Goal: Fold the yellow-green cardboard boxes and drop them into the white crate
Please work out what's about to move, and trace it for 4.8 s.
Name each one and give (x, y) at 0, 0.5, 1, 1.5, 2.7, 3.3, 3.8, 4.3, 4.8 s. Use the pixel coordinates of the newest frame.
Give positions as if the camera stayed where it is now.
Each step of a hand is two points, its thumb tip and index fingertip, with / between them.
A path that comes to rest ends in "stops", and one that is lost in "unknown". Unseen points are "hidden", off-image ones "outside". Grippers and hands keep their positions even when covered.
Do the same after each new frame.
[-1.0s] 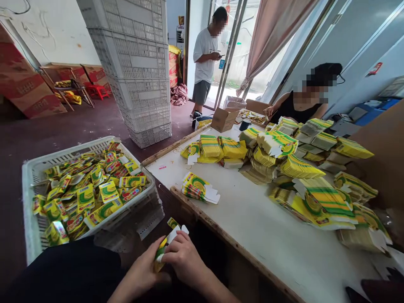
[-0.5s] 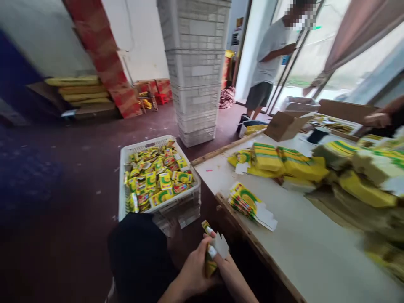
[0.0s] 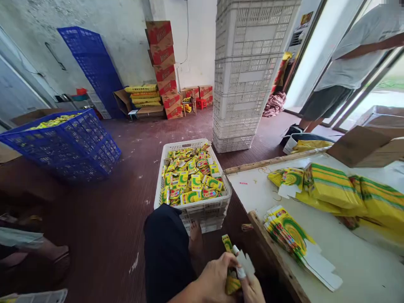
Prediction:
yellow-green cardboard box: (236, 274) (233, 265) (231, 268) (222, 229) hidden hidden hidden hidden hidden
yellow-green cardboard box: (294, 233) (294, 233) (294, 233) (294, 233) (219, 241) (235, 246) (236, 262) (236, 267) (232, 265)
left hand: (240, 302)/(237, 264) (229, 286)/(229, 254) (231, 288)/(233, 260) (217, 240)/(215, 219) (212, 229)/(220, 232) (218, 237)/(221, 224) (237, 281)/(234, 248) (232, 290)/(233, 255) (227, 280)/(230, 256)

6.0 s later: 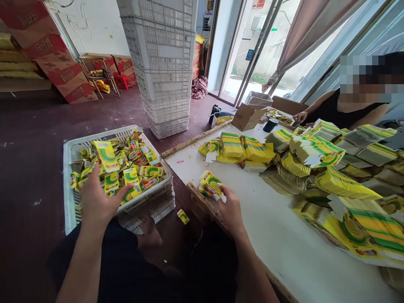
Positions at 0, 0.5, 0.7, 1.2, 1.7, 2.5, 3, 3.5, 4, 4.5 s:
yellow-green cardboard box: (139, 195) (99, 156) stops
yellow-green cardboard box: (212, 183) (212, 183) (211, 182) (189, 201) (158, 217) (171, 213) (173, 218) (176, 227) (181, 231) (178, 226)
right hand: (215, 196)/(213, 186) (218, 193)/(217, 186) (217, 194)/(218, 187) (196, 215)/(201, 203) (166, 242)/(171, 228) (175, 222)/(176, 224) (188, 222)/(180, 221) (185, 225)/(189, 202) (181, 222)/(174, 213) (185, 228)/(177, 210)

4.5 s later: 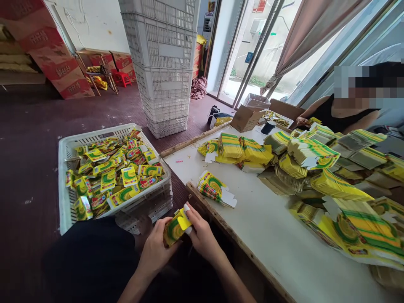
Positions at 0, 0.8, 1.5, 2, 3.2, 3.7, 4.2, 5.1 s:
yellow-green cardboard box: (177, 226) (176, 232) (177, 238) (176, 233) hidden (125, 161) stops
yellow-green cardboard box: (214, 184) (214, 184) (214, 184) (214, 184) (214, 184) (214, 184) (211, 184) (149, 219)
left hand: (176, 237)/(173, 220) (173, 242)/(177, 225) (172, 250)/(179, 231) (172, 244)/(176, 226) unknown
right hand: (183, 228)/(175, 210) (181, 243)/(178, 234) (183, 251)/(179, 242) (178, 244)/(177, 220) unknown

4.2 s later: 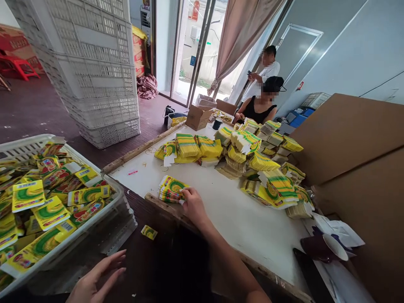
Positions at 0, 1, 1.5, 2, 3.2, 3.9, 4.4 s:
yellow-green cardboard box: (175, 187) (93, 260) (121, 243) (136, 254) (140, 251) (136, 257) (46, 209)
left hand: (122, 269)/(126, 253) (77, 253)/(96, 241) (118, 238)/(122, 245) (138, 270)/(131, 240) (140, 259)/(133, 244) (137, 263)/(135, 241) unknown
right hand: (186, 202)/(178, 194) outside/(110, 265) (120, 267)/(125, 246) (137, 264)/(129, 271) (144, 254)/(133, 241) (138, 274)/(141, 232) (182, 206)/(177, 194)

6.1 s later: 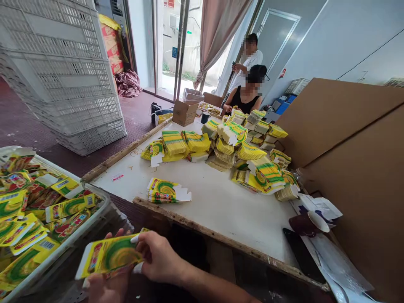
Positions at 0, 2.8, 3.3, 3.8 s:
yellow-green cardboard box: (112, 254) (131, 259) (131, 264) (134, 267)
right hand: (135, 270)/(130, 245) (145, 262)/(133, 260) (144, 268)/(133, 262) (145, 274)/(136, 266)

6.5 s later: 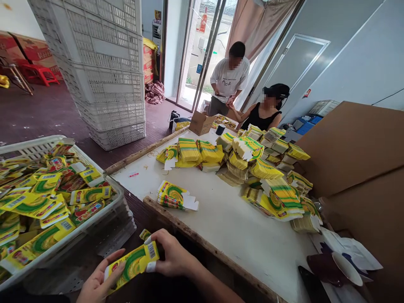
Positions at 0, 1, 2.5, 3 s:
yellow-green cardboard box: (174, 192) (171, 193) (129, 238) (126, 247)
right hand: (142, 276)/(141, 248) (182, 203)/(178, 194) (133, 246)/(133, 245) (133, 251)/(125, 259)

